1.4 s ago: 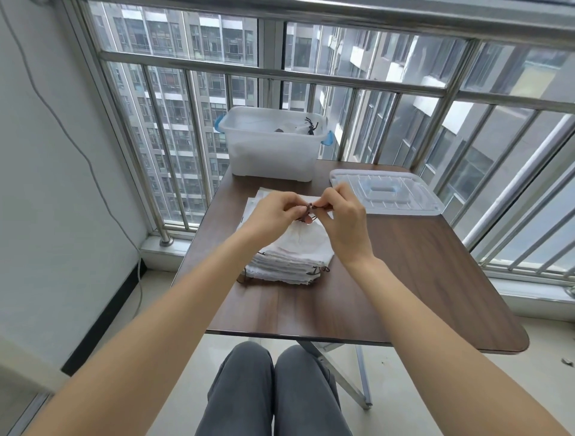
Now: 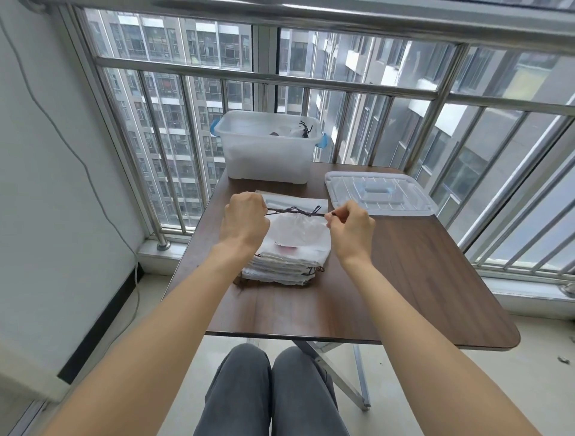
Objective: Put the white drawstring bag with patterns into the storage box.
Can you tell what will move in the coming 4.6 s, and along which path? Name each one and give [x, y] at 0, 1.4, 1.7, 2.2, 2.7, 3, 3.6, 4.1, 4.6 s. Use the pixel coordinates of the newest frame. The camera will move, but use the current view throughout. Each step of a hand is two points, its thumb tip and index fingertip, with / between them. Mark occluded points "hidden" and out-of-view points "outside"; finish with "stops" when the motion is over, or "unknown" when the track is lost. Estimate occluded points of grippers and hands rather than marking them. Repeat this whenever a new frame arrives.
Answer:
white drawstring bag with bear print: [297, 231] [286, 118] [274, 98] [273, 131] [277, 139] hidden hidden hidden hidden
white drawstring bag with bear print: hidden [289, 237] [289, 237] [289, 237] [289, 237] [289, 237] [289, 237] [289, 230] [293, 225]
left hand: [249, 211]/[258, 211] [247, 100]/[263, 99] [227, 75]/[243, 72] [250, 122]/[246, 128] [269, 122]/[258, 137] [268, 112]/[268, 117] [266, 195]/[272, 197] [268, 244]/[263, 242] [257, 201]/[263, 199]
right hand: [330, 214]/[332, 220] [320, 106]/[326, 118] [313, 97]/[310, 94] [294, 124]/[295, 134] [284, 136]/[295, 142] [286, 119]/[290, 122] [303, 210]/[298, 200] [309, 256]/[307, 248] [330, 218]/[326, 211]

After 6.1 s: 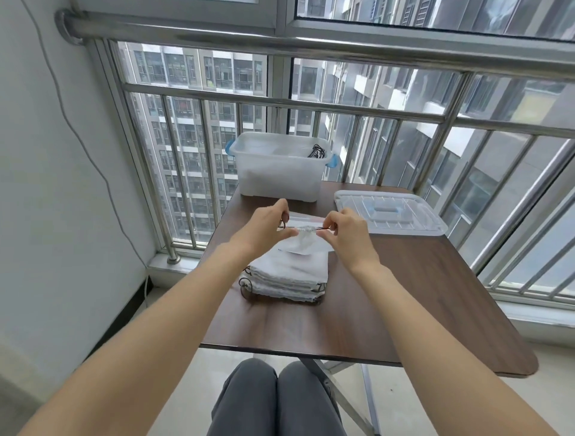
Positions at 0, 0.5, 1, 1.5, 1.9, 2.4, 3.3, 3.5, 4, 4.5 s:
white drawstring bag with bear print: [305, 242] [304, 241] [303, 241] [312, 222] [318, 223] [309, 233] [301, 243] [302, 249] [301, 247] [308, 244]
left hand: [296, 229]/[284, 222] [297, 224]/[271, 232] [292, 219]/[273, 234] [300, 212]/[313, 219] [306, 214]/[318, 214] [307, 220]/[308, 216] [306, 204]/[313, 221] [312, 207]/[311, 232] [314, 225]/[311, 230] [281, 194]/[278, 206]
right hand: [319, 228]/[325, 227] [327, 224]/[334, 236] [328, 226]/[331, 236] [318, 225]/[305, 229] [299, 238]/[290, 249] [309, 254]/[316, 264] [309, 245]/[314, 253] [316, 240]/[318, 247] [311, 237]/[309, 239] [338, 233]/[333, 248]

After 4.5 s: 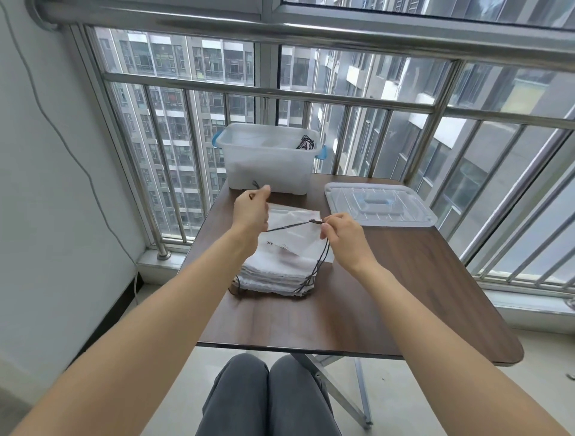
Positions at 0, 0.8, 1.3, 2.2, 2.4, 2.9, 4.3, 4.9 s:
left hand: [268, 187]/[264, 199] [274, 213]/[273, 226] [300, 196]/[297, 215] [285, 186]/[295, 182] [290, 169]/[295, 175] [298, 203]/[315, 185] [304, 196]/[303, 191] [296, 200]/[310, 200]
right hand: [326, 225]/[321, 241] [328, 219]/[329, 231] [325, 201]/[322, 205] [334, 197]/[326, 193] [326, 190]/[320, 195] [313, 191]/[319, 193] [310, 201]/[306, 196] [308, 201]/[311, 206]

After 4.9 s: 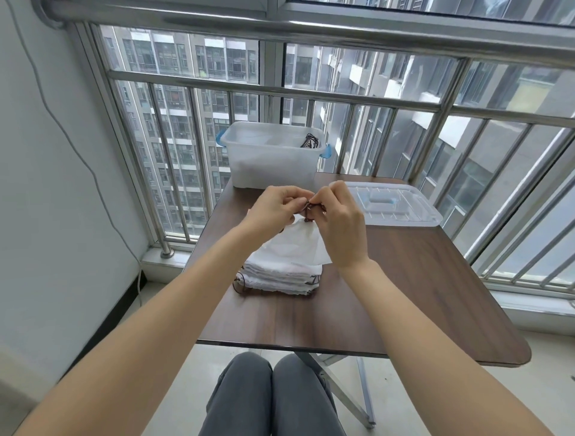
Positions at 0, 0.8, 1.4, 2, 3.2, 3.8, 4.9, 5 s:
white drawstring bag with bear print: [301, 242] [307, 234] [309, 230] [315, 227] [293, 113] [284, 142] stops
left hand: [302, 198]/[316, 198] [266, 195]/[267, 197] [271, 191]/[271, 191] [313, 218]/[301, 206] [253, 105]/[265, 116] [276, 130]/[258, 142] [271, 194]/[274, 200] [278, 217]/[277, 220]
right hand: [314, 200]/[318, 205] [331, 205]/[335, 210] [342, 199]/[348, 203] [329, 180]/[334, 204] [332, 116]/[328, 102] [296, 143]/[307, 148] [314, 200]/[307, 197] [306, 226]/[300, 220]

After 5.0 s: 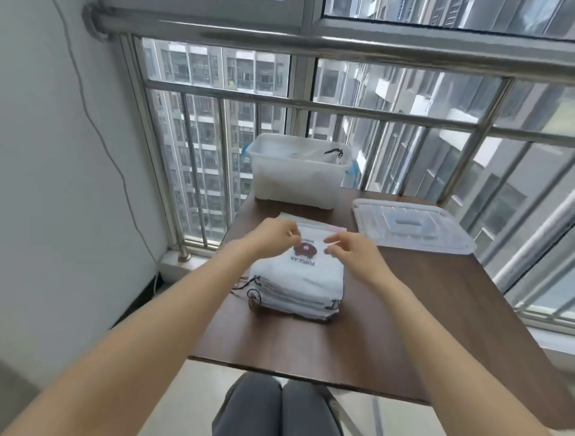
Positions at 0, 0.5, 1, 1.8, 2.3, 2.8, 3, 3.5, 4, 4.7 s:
white drawstring bag with bear print: [302, 259] [304, 255] [306, 245] [308, 244] [316, 259] [311, 255] [314, 249] [314, 249] [317, 267] [313, 257]
left hand: [300, 236]/[299, 238] [274, 280]/[277, 272] [276, 209]/[274, 217] [252, 224]/[257, 223] [299, 239]/[284, 234] [293, 231]/[265, 243] [283, 223]/[260, 243] [282, 221]/[266, 247] [296, 231]/[285, 250] [322, 224]/[338, 227]
right hand: [328, 247]/[323, 240] [334, 289]/[328, 284] [347, 245]/[344, 247] [365, 243]/[363, 236] [340, 251]/[342, 248] [341, 240]/[351, 245] [355, 241]/[363, 248] [359, 245]/[366, 252] [353, 240]/[351, 251] [324, 256]/[321, 263]

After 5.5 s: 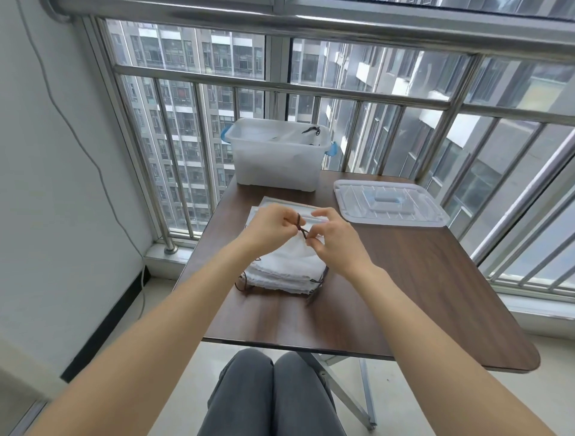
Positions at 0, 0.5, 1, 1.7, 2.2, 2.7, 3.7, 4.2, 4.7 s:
white drawstring bag with bear print: [295, 245] [296, 242] [300, 238] [300, 238] [301, 236] [304, 243] [306, 238] stops
left hand: [290, 225]/[301, 224] [290, 204]/[288, 220] [275, 205]/[269, 210] [256, 205]/[252, 211] [294, 210]/[305, 204] [301, 225]/[320, 209] [299, 215]/[294, 208] [300, 198]/[314, 203] [296, 203]/[299, 208]
right hand: [309, 236]/[305, 241] [315, 230]/[314, 236] [324, 228]/[320, 233] [331, 225]/[332, 237] [321, 202]/[316, 207] [314, 214]/[316, 207] [306, 221]/[306, 220] [308, 207]/[316, 207] [321, 207]/[320, 211]

